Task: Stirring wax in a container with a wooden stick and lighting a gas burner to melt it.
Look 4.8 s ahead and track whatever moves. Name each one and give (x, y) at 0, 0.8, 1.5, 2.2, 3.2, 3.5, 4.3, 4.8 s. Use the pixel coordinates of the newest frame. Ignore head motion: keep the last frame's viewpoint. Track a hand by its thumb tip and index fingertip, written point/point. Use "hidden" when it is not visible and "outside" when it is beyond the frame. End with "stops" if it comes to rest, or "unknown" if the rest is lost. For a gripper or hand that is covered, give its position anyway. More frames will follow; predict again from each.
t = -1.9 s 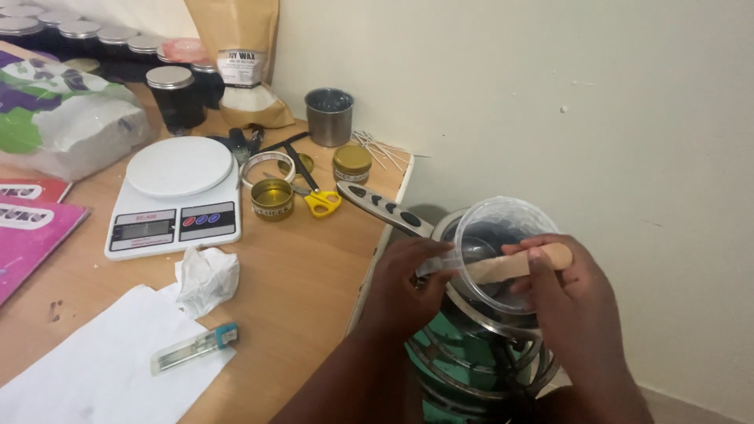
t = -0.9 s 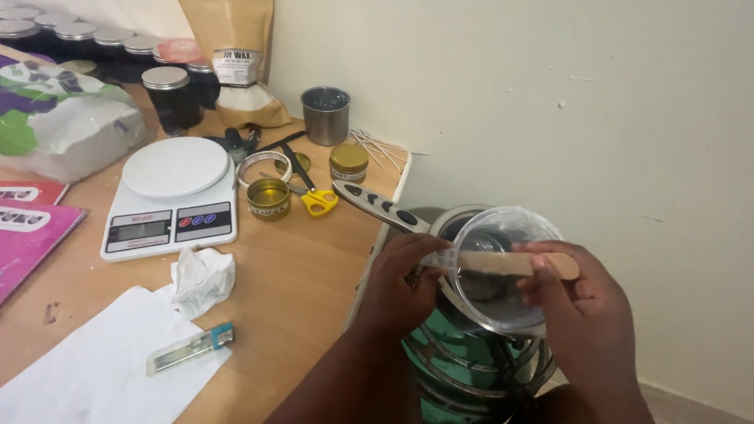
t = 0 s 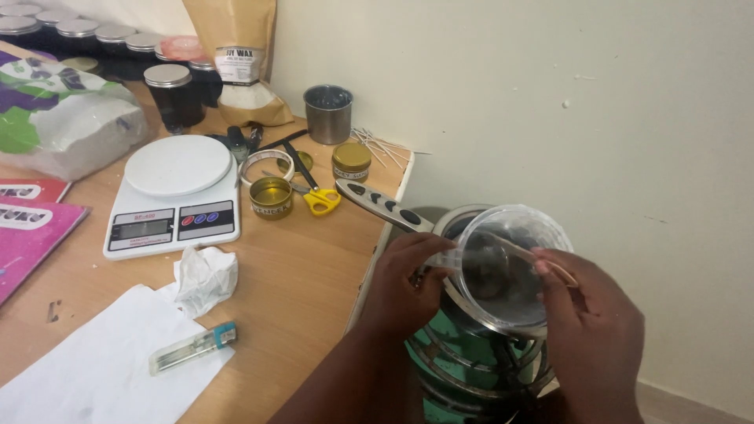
clear plastic measuring jug: (511, 265) (511, 266) (511, 264) (511, 261) (510, 258) (508, 255) stops
flat wooden stirring stick: (528, 257) (527, 277) (551, 245) (585, 252) (522, 206) (567, 203) (574, 211) (544, 182)
right hand: (545, 268)/(538, 255) (551, 266)/(549, 260) (576, 250)/(564, 244) (625, 243)/(616, 236) (551, 180)/(531, 198) (597, 155)/(586, 180) (612, 178)/(595, 183) (573, 133)/(564, 156)

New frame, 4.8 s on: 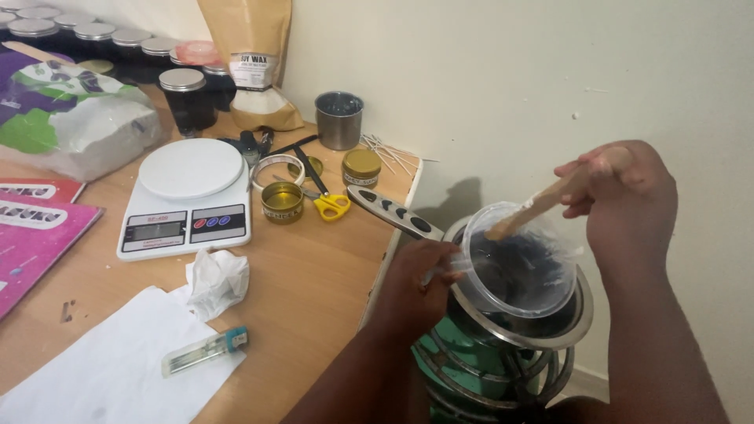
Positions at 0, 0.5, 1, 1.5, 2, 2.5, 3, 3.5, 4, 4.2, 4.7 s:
flat wooden stirring stick: (556, 193) (539, 207) (577, 217) (529, 195) (585, 210) (572, 210) (552, 186) (544, 188) (549, 225) (562, 217) (612, 205)
right hand: (586, 146)/(576, 169) (575, 165)/(561, 188) (619, 175)/(597, 189) (556, 153)/(551, 166) (636, 169)/(621, 172) (623, 178)/(609, 176) (595, 142)/(588, 149) (584, 143)/(574, 145) (585, 167)/(577, 192) (605, 165)/(593, 183) (672, 165)/(648, 174)

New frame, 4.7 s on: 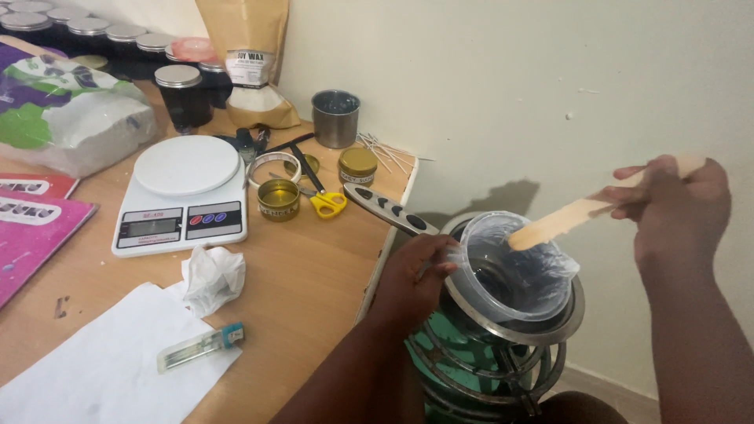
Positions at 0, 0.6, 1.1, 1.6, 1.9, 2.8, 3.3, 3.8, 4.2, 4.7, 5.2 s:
flat wooden stirring stick: (604, 203) (644, 229) (625, 211) (618, 232) (624, 241) (609, 202) (595, 194) (587, 199) (638, 189) (642, 215) (625, 221)
right hand: (662, 163)/(639, 172) (739, 193)/(705, 177) (695, 191)/(667, 188) (689, 204)/(674, 200) (684, 206)/(642, 220) (658, 160)/(634, 170) (643, 148)/(643, 156) (634, 160)/(634, 176) (712, 165)/(705, 168) (747, 206)/(703, 179) (665, 215)/(660, 199)

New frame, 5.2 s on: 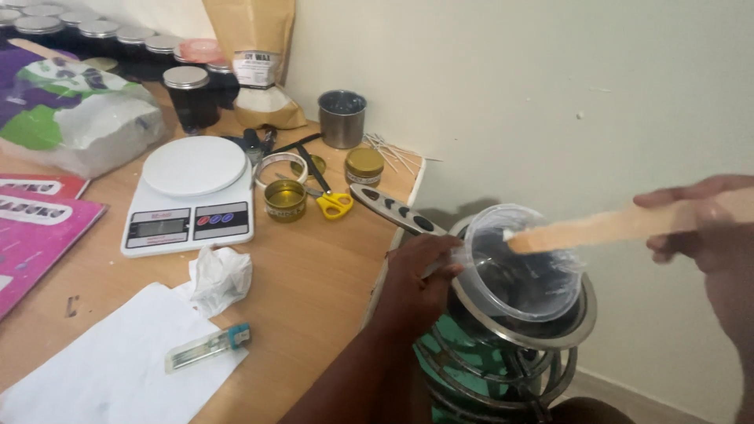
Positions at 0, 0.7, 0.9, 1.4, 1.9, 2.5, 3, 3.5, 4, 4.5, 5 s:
flat wooden stirring stick: (636, 223) (544, 293) (569, 279) (545, 294) (546, 293) (558, 278) (562, 285) (539, 297) (532, 297) (529, 290) (530, 278)
right hand: (678, 217)/(674, 200) (571, 287)/(565, 270) (596, 282)/(594, 266) (579, 291)/(563, 282) (574, 293)/(558, 283) (580, 283)/(571, 271) (587, 292)/(572, 276) (567, 293)/(552, 286) (560, 294)/(540, 284) (561, 289)/(540, 280) (557, 283)/(539, 275)

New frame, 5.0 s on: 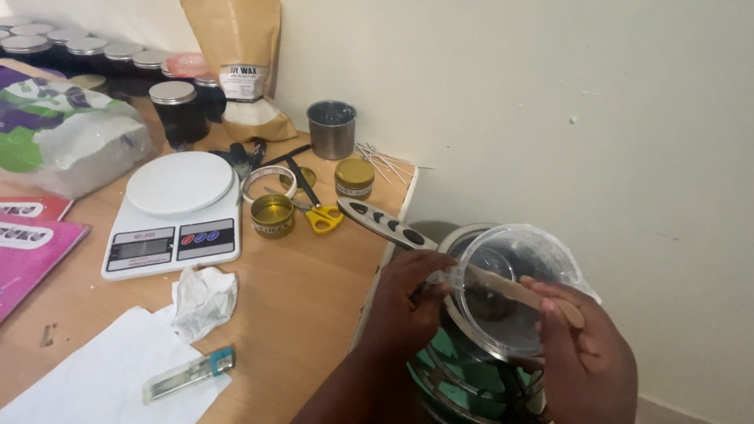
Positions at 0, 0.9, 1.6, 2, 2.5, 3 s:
flat wooden stirring stick: (524, 294) (534, 282) (514, 301) (553, 301) (559, 305) (558, 303)
right hand: (552, 299)/(534, 290) (559, 305)/(545, 286) (539, 302)/(522, 290) (584, 296)/(560, 289) (589, 307)/(564, 297) (581, 310)/(560, 298)

